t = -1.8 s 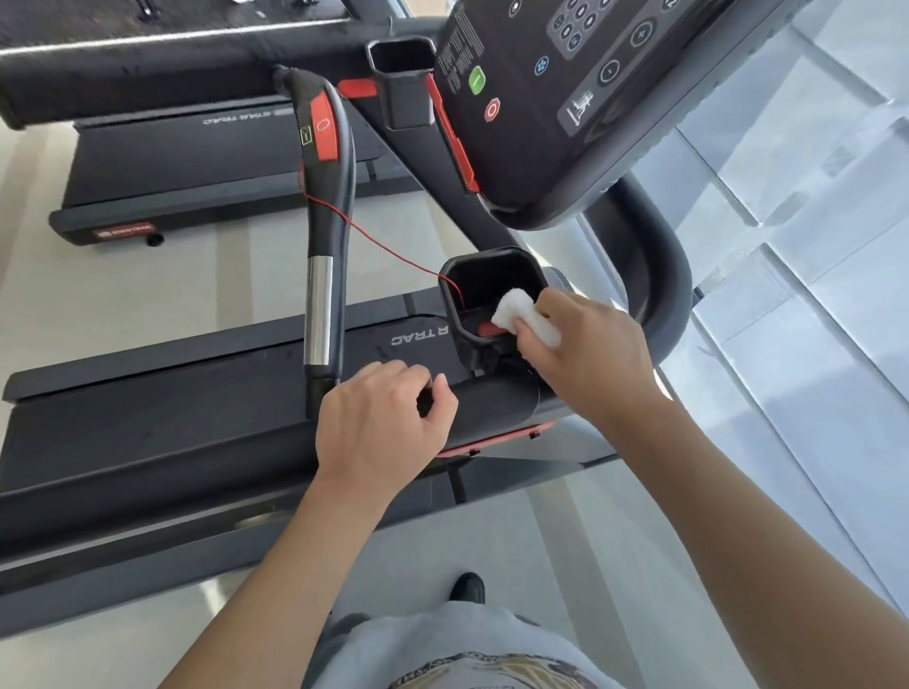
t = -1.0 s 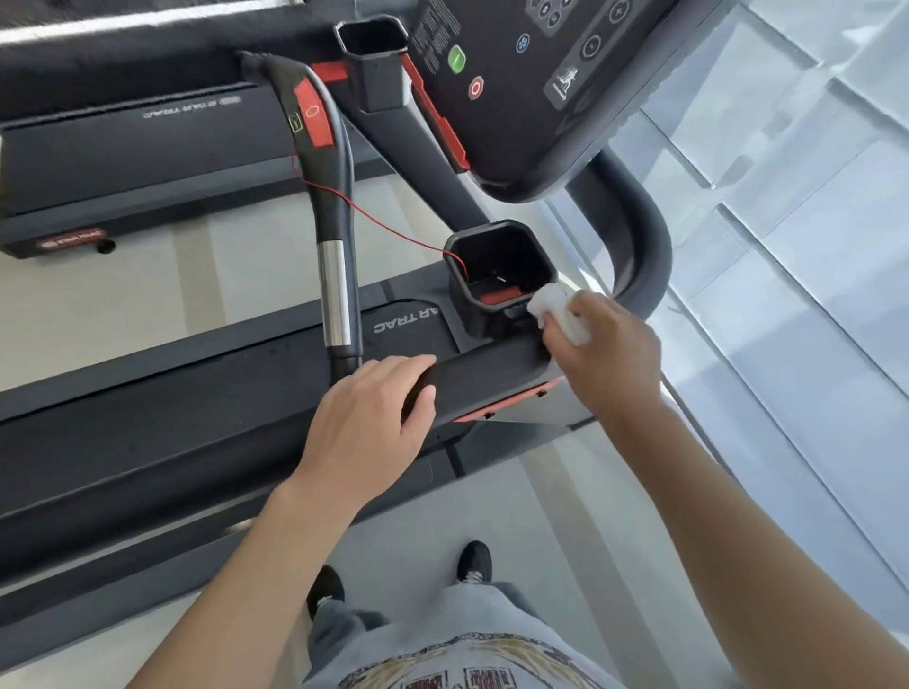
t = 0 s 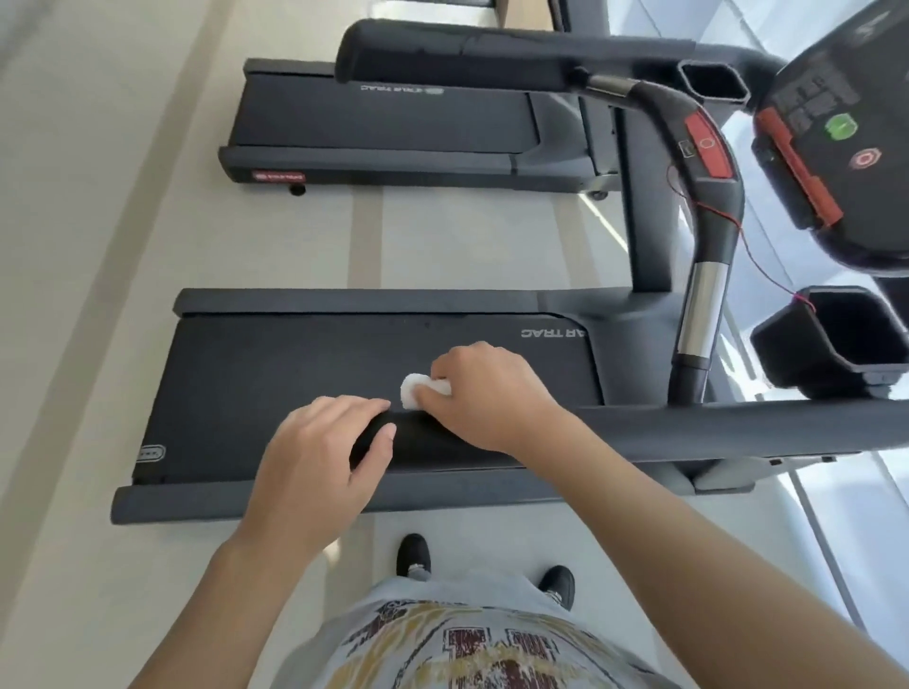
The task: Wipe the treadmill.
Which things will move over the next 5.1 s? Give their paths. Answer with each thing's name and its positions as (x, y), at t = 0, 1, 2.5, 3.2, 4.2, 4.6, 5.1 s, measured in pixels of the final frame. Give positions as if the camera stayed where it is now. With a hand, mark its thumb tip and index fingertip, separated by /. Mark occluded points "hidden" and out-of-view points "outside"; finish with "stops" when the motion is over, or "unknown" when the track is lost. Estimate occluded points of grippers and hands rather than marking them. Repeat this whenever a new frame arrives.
white cleaning cloth: (422, 389) (659, 382) (690, 320) (659, 337) (742, 246) (714, 148) (690, 99)
left hand: (383, 426)/(383, 412) (627, 407)/(617, 405) (670, 328)/(665, 310) (621, 310)/(636, 295) (698, 244)/(706, 219) (703, 238)/(695, 218) (724, 239)/(721, 196)
right hand: (417, 380)/(464, 399) (662, 379)/(707, 403) (689, 322)/(692, 309) (667, 351)/(681, 339) (743, 234)/(755, 228) (710, 152)/(723, 150) (686, 95)/(695, 97)

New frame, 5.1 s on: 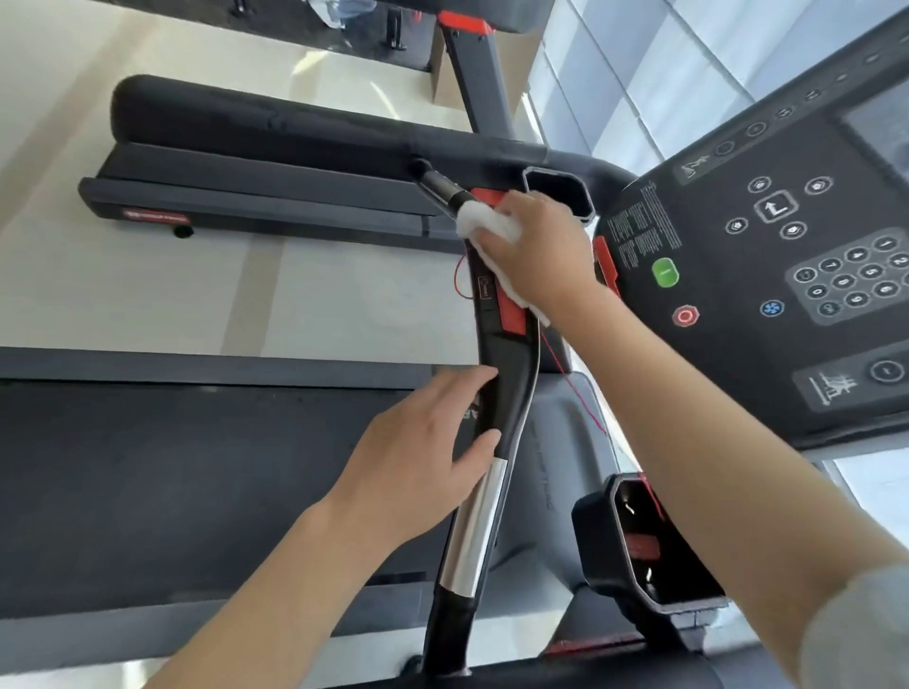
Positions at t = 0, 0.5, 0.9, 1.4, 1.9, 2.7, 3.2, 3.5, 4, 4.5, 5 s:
white cleaning cloth: (487, 227) (497, 304) (506, 288) (476, 479) (420, 483) (459, 669) outside outside outside outside outside
left hand: (493, 427)/(496, 365) (493, 425)/(493, 362) (492, 429)/(494, 375) (464, 540)/(466, 484) outside/(403, 655) outside outside outside/(629, 686) outside outside outside
right hand: (478, 223)/(496, 223) (485, 301)/(510, 308) (497, 286)/(518, 290) (471, 497)/(494, 473) (432, 516)/(449, 503) (453, 658)/outside outside outside outside outside outside

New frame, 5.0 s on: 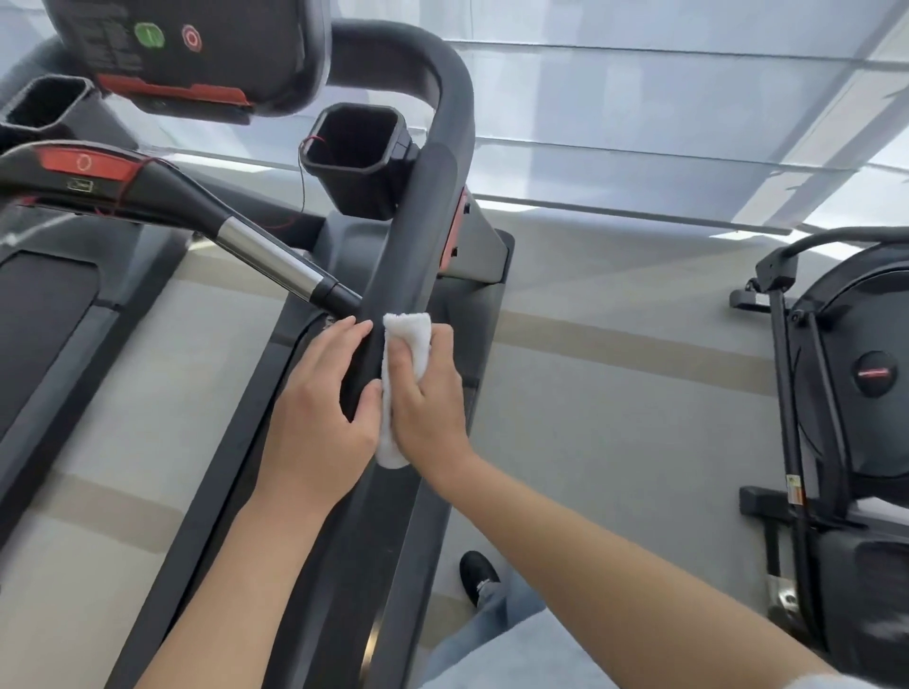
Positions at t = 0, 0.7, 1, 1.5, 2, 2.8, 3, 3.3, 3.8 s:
white cleaning cloth: (405, 358) (407, 347) (417, 303) (312, 593) outside outside (270, 480) (297, 366) outside
left hand: (369, 384)/(363, 324) (371, 387)/(363, 328) (364, 421)/(354, 361) outside outside outside outside/(198, 687) outside/(208, 670) outside
right hand: (396, 339)/(404, 352) (399, 331)/(404, 333) (411, 285)/(420, 301) (300, 579)/(316, 587) outside outside (261, 471)/(319, 477) (300, 359)/(347, 376) outside

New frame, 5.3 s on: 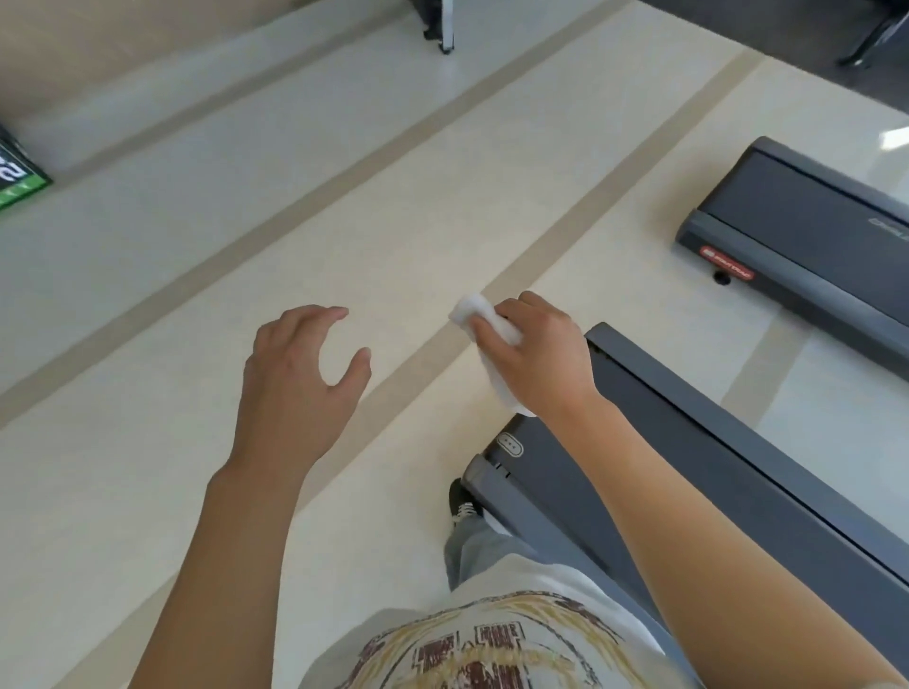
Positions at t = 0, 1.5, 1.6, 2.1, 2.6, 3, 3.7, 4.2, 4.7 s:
white cleaning cloth: (487, 327) (404, 87) (429, 89) (592, 75) (704, 68) (750, 42) outside outside outside
left hand: (360, 352)/(344, 315) (317, 68)/(325, 51) (341, 62)/(351, 44) (514, 40)/(523, 25) (648, 10)/(659, 1) outside outside outside outside
right hand: (484, 321)/(511, 349) (399, 78)/(407, 101) (423, 81)/(430, 104) (588, 66)/(589, 89) (698, 64)/(701, 80) (743, 37)/(749, 50) outside/(788, 1) outside/(907, 47) outside

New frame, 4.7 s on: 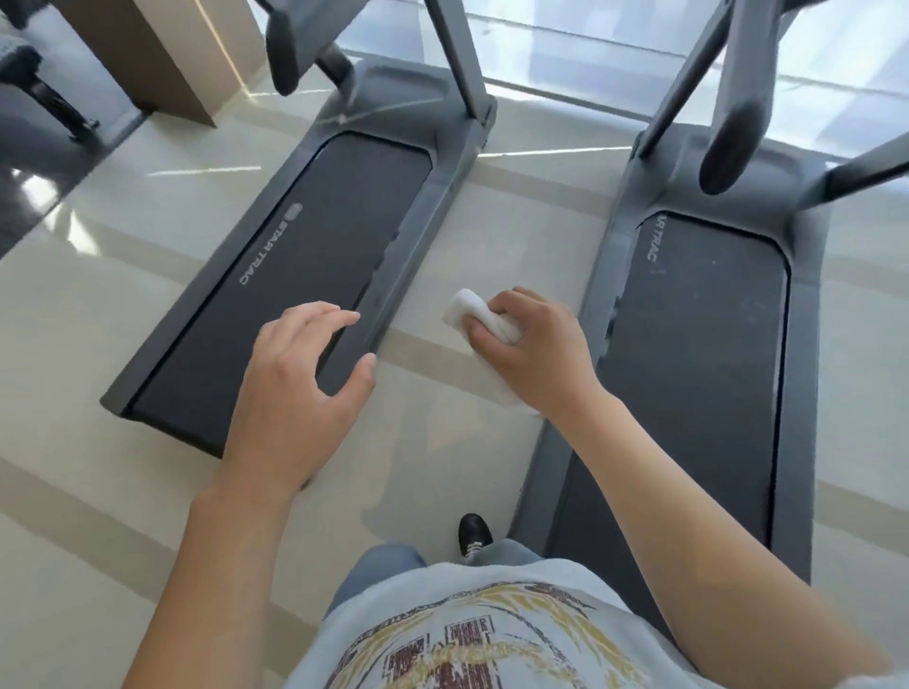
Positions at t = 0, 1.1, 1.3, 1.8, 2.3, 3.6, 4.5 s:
white cleaning cloth: (481, 317) (514, 134) (559, 136) (685, 67) (790, 79) (792, 95) (780, 91)
left hand: (364, 359)/(357, 322) (419, 95)/(432, 69) (467, 92)/(483, 70) (596, 50)/(613, 32) (713, 47)/(731, 36) (784, 52)/(806, 59) (776, 72)/(763, 89)
right hand: (474, 321)/(489, 331) (507, 120)/(516, 146) (555, 121)/(560, 146) (684, 51)/(686, 76) (792, 64)/(790, 85) (795, 96)/(772, 101) (793, 80)/(767, 107)

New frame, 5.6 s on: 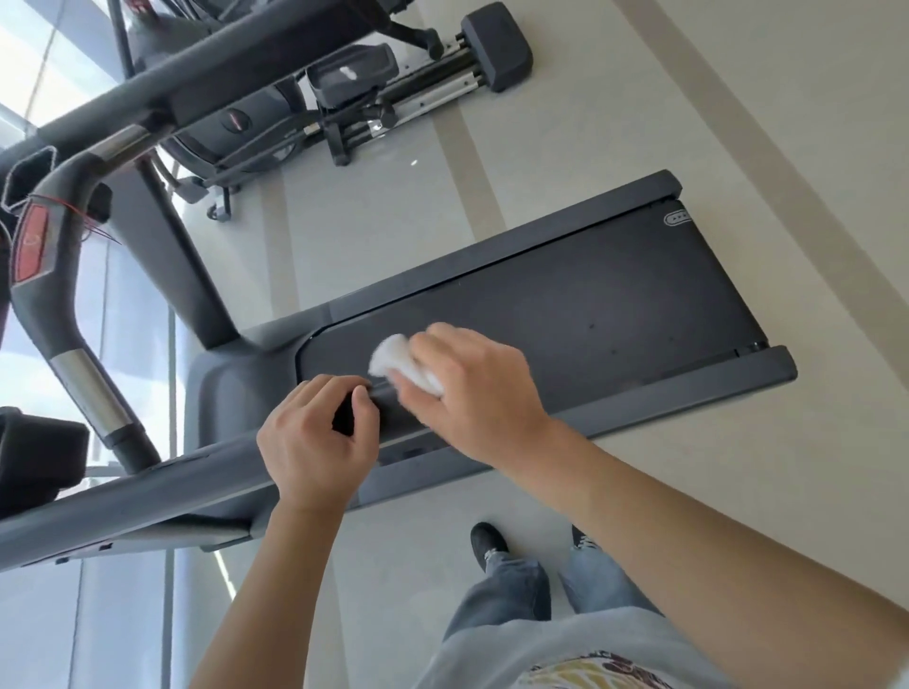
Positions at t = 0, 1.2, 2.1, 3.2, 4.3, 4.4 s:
white cleaning cloth: (403, 362) (194, 435) (216, 422) (348, 409) (103, 465) (67, 481)
left hand: (346, 389)/(356, 409) (181, 484)/(185, 457) (231, 484)/(217, 451) (336, 451)/(307, 411) (107, 526)/(95, 492) (94, 532)/(77, 499)
right hand: (403, 370)/(423, 375) (214, 435)/(200, 455) (234, 426)/(225, 437) (301, 388)/(342, 392) (119, 468)/(120, 482) (75, 479)/(100, 493)

